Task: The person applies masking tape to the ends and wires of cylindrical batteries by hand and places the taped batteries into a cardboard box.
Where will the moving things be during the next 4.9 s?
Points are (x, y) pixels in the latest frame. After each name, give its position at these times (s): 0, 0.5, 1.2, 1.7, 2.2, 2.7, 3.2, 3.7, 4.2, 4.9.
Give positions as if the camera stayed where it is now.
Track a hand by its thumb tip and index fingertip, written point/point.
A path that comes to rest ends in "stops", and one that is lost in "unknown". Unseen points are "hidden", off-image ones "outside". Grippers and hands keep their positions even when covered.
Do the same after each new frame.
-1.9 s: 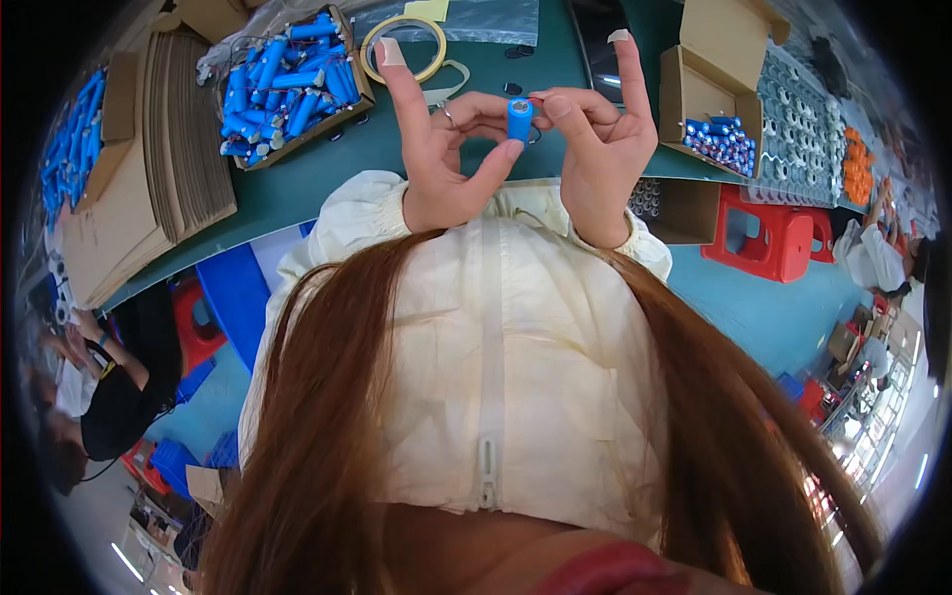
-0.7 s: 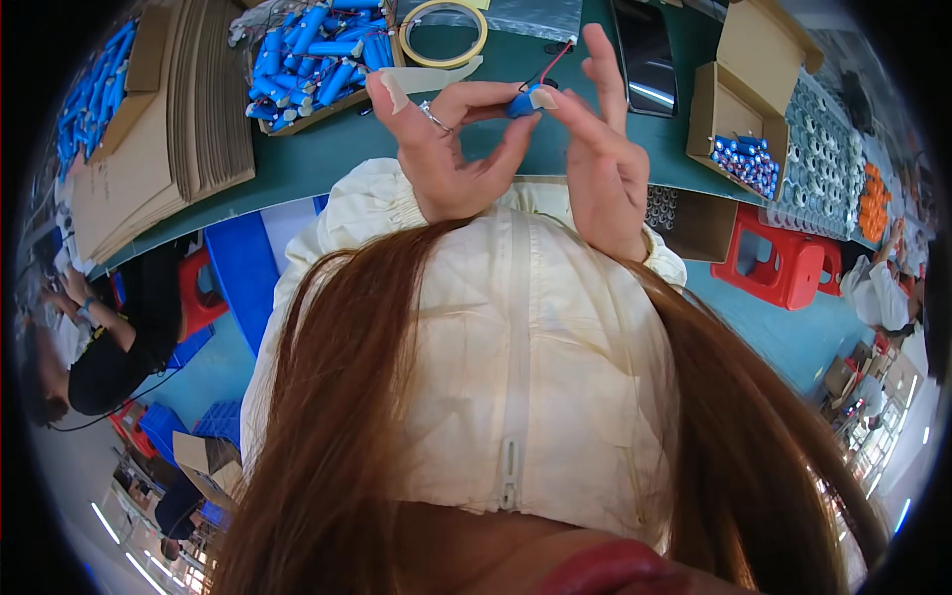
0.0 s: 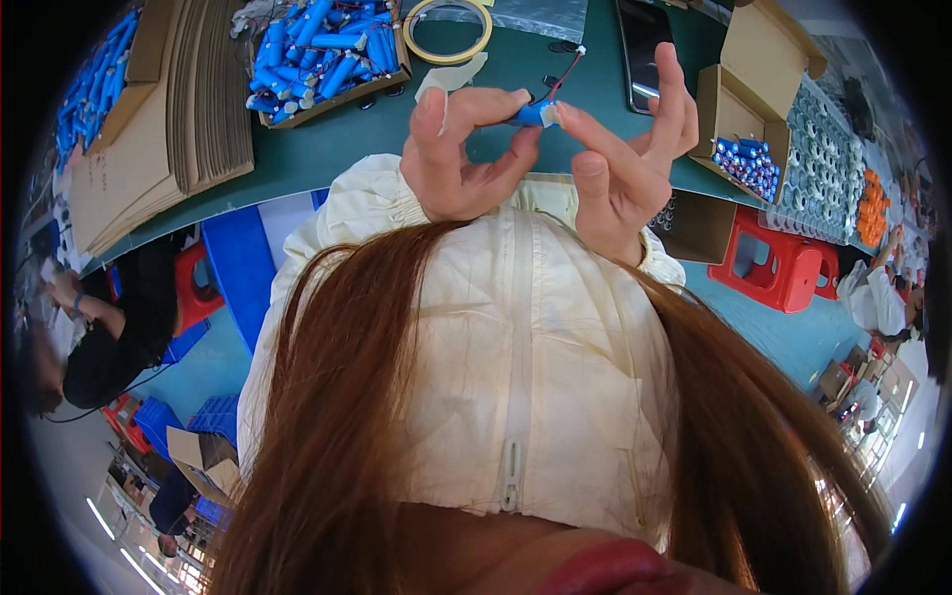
blue cylindrical battery with wires: (534, 115) (537, 128) (540, 133) (543, 132) (542, 114) (535, 108) (521, 98) (515, 92) (517, 103) (518, 106)
strip of masking tape: (448, 77) (458, 85) (441, 104) (469, 126) (437, 70) (452, 15) (448, 18) (425, 16) (422, 22) (434, 27)
small piece of masking tape: (549, 115) (553, 134) (555, 138) (562, 138) (564, 111) (549, 107) (534, 104) (521, 101) (520, 107) (518, 114)
left hand: (526, 125)/(401, 78) (531, 138)/(449, 86) (532, 137)/(455, 83) (534, 136)/(478, 110) (546, 130)/(449, 38) (519, 111)/(437, 23) (509, 100)/(444, 20) (503, 96)/(410, 17) (513, 115)/(429, 25) (502, 106)/(438, 23)
right hand: (574, 155)/(558, 107) (589, 180)/(566, 127) (576, 177)/(569, 127) (571, 171)/(573, 124) (566, 135)/(571, 108) (543, 134)/(548, 109) (534, 135)/(532, 102) (542, 128)/(560, 91) (538, 113)/(518, 85) (546, 104)/(537, 84)

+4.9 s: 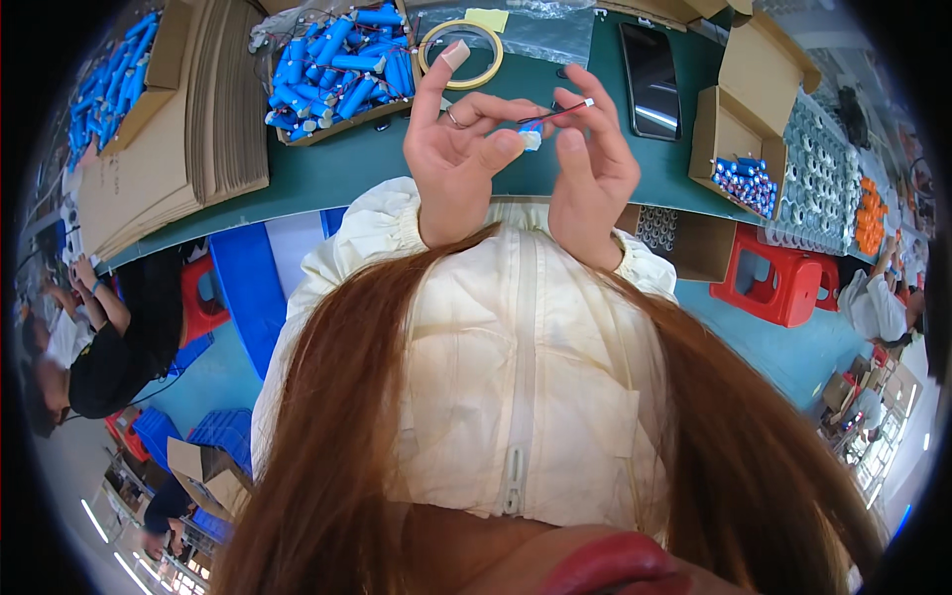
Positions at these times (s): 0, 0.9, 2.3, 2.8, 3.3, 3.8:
blue cylindrical battery with wires: (531, 134) (553, 145) (526, 113) (509, 106) (513, 112) (407, 118)
strip of masking tape: (454, 57) hidden (442, 56) (432, 58) hidden hidden
left hand: (517, 134)/(456, 52) (529, 138)/(518, 74) (530, 139)/(492, 58) (514, 130)/(472, 55) (512, 135)/(477, 62) (402, 147)/(331, 86)
right hand: (557, 132)/(549, 112) (539, 155)/(541, 133) (561, 105)/(531, 95) (545, 86)/(517, 91) (559, 84)/(529, 87) (511, 126)/(490, 104)

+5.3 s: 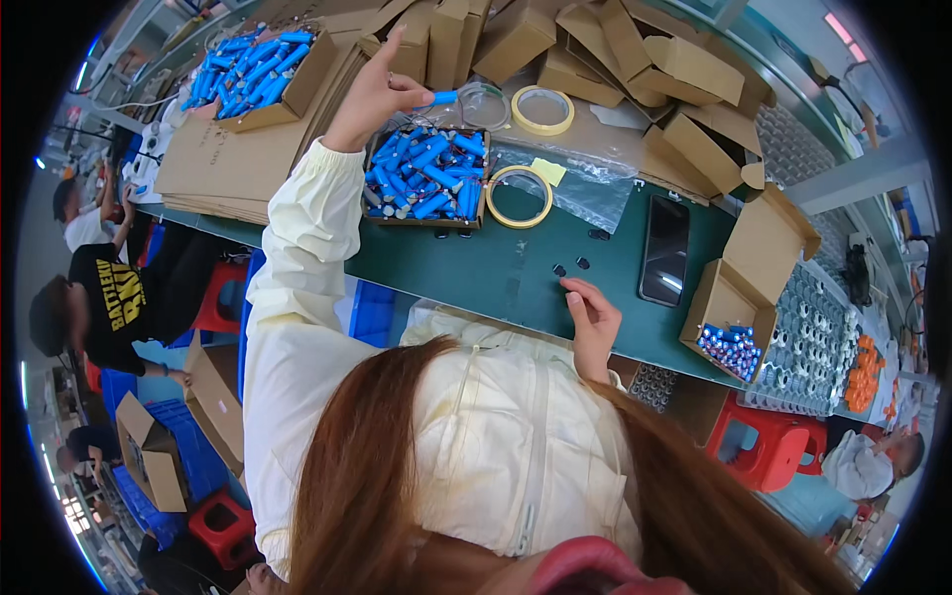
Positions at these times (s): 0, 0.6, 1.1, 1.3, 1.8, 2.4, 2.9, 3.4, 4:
blue cylindrical battery with wires: (442, 98) (458, 114) (463, 134) (467, 133) (460, 129) (461, 132) (456, 130) hidden hidden
left hand: (427, 100)/(400, 36) (441, 110)/(432, 48) (444, 129)/(452, 66) (447, 132)/(457, 69) (445, 129)/(462, 68) (444, 129)/(467, 72) (438, 113)/(449, 61) (310, 159)/(280, 135) (445, 290)/(446, 256)

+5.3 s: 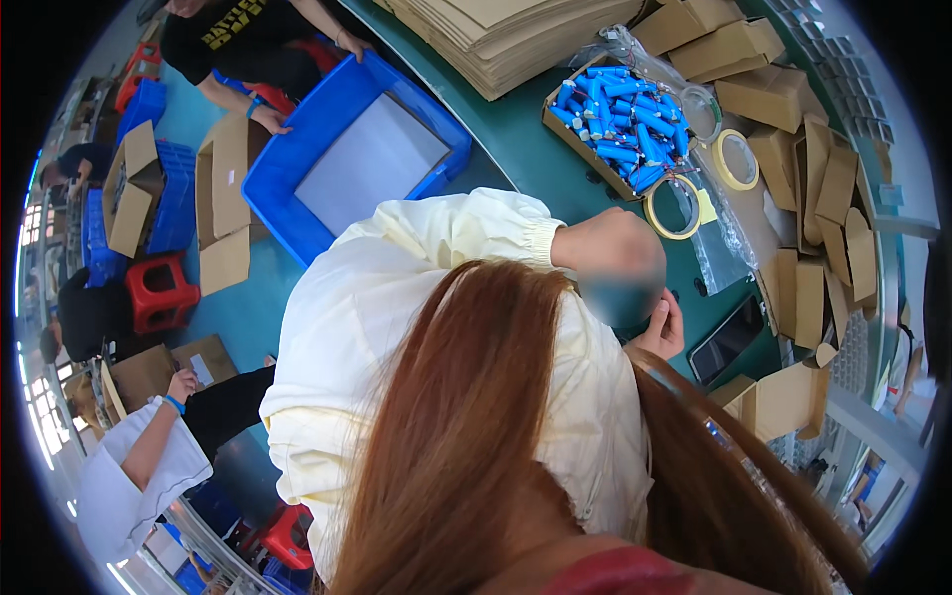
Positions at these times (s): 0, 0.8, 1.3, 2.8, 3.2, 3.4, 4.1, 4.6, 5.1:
strip of masking tape: hidden (664, 299) hidden hidden hidden (647, 312) (643, 316) (645, 326) (646, 317)
left hand: (639, 277)/(660, 263) (649, 296)/(648, 298) (654, 306)/(649, 305) (643, 311)/(638, 305) (641, 312)/(637, 307) (645, 307)/(645, 303) (639, 312)/(637, 309) (643, 320)/(640, 319) (644, 313)/(644, 308)
right hand: (662, 301)/(662, 289) (679, 302)/(686, 287) (666, 299)/(673, 293) (654, 307)/(651, 310) (654, 308)/(650, 311) (657, 304)/(650, 305) (662, 313)/(648, 316) (660, 323)/(647, 323) (654, 318)/(653, 315)

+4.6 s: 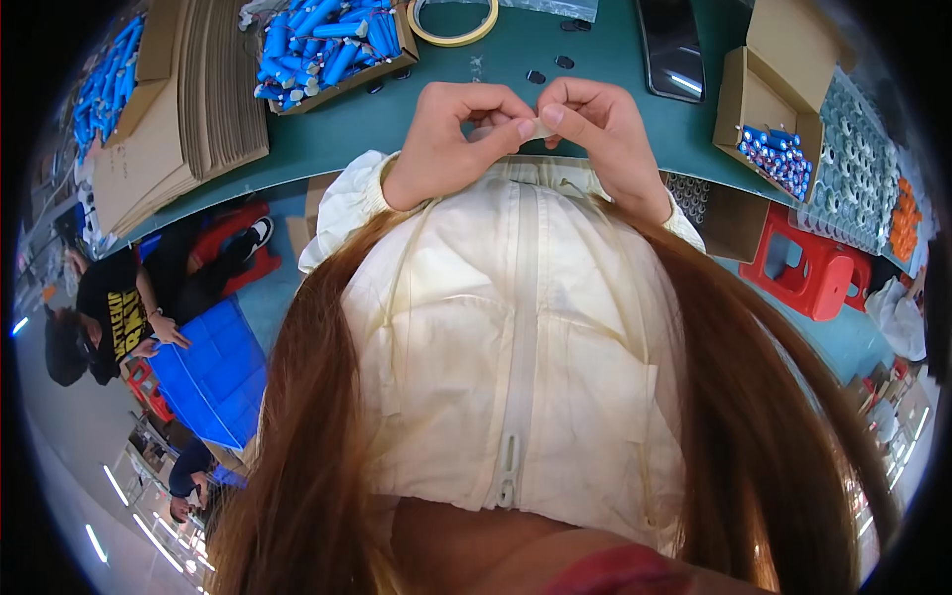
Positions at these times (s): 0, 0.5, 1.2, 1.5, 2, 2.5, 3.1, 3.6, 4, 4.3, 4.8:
strip of masking tape: (537, 129) (531, 120) hidden hidden hidden hidden hidden hidden hidden (573, 58) (580, 56)
left hand: (528, 128)/(528, 129) (523, 121)/(519, 116) (519, 123)/(514, 123) (522, 113)/(515, 118) (531, 113)/(519, 115) (535, 106)/(513, 112) (528, 100)/(511, 102) (529, 100)/(517, 101) (531, 99)/(526, 97) (535, 94)/(546, 74) (535, 93)/(552, 62)
right hand: (540, 112)/(537, 125) (540, 110)/(539, 108) (538, 109)/(539, 108) (544, 101)/(547, 101) (544, 91)/(544, 89) (559, 85)/(555, 80) (553, 81)/(550, 71) (556, 70)/(554, 53) (575, 60)/(575, 55) (595, 59)/(596, 52) (626, 60)/(624, 48)

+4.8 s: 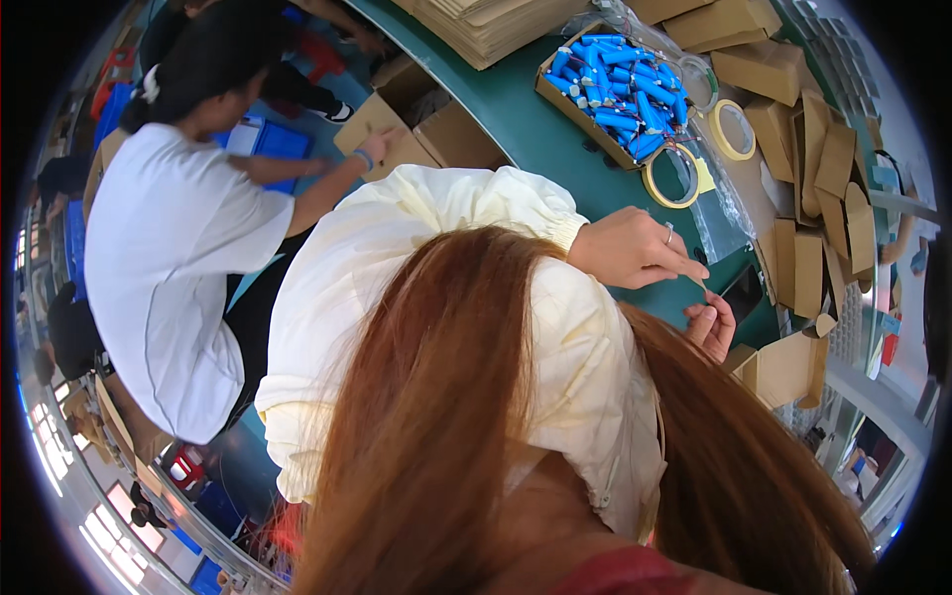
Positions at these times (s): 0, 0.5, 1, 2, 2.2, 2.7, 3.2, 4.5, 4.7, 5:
blue cylindrical battery with wires: hidden hidden hidden hidden hidden (726, 414) (732, 418) (676, 281) (690, 282) (689, 282)
strip of masking tape: (701, 286) (678, 283) (693, 282) (656, 277) (662, 269) (669, 257) (668, 245) (675, 262) (682, 242) (687, 237)
small piece of masking tape: hidden hidden hidden hidden hidden hidden hidden (732, 302) (715, 296) (710, 295)
left hand: (670, 279)/(701, 282) (666, 276)/(712, 279) (663, 284)/(723, 259) (646, 270)/(674, 266) (650, 262)/(668, 266) (645, 258)/(663, 263) (646, 250)/(663, 249) (661, 294)/(675, 279) (666, 285)/(683, 266) (668, 285)/(686, 267)
right hand: (709, 307)/(714, 300) (723, 355)/(728, 347) (736, 371)/(741, 363) (746, 445)/(764, 458) (737, 430)/(766, 440) (730, 410)/(765, 403) (750, 425)/(775, 426) (746, 373)/(724, 285) (732, 383)/(701, 290) (753, 371)/(698, 279)

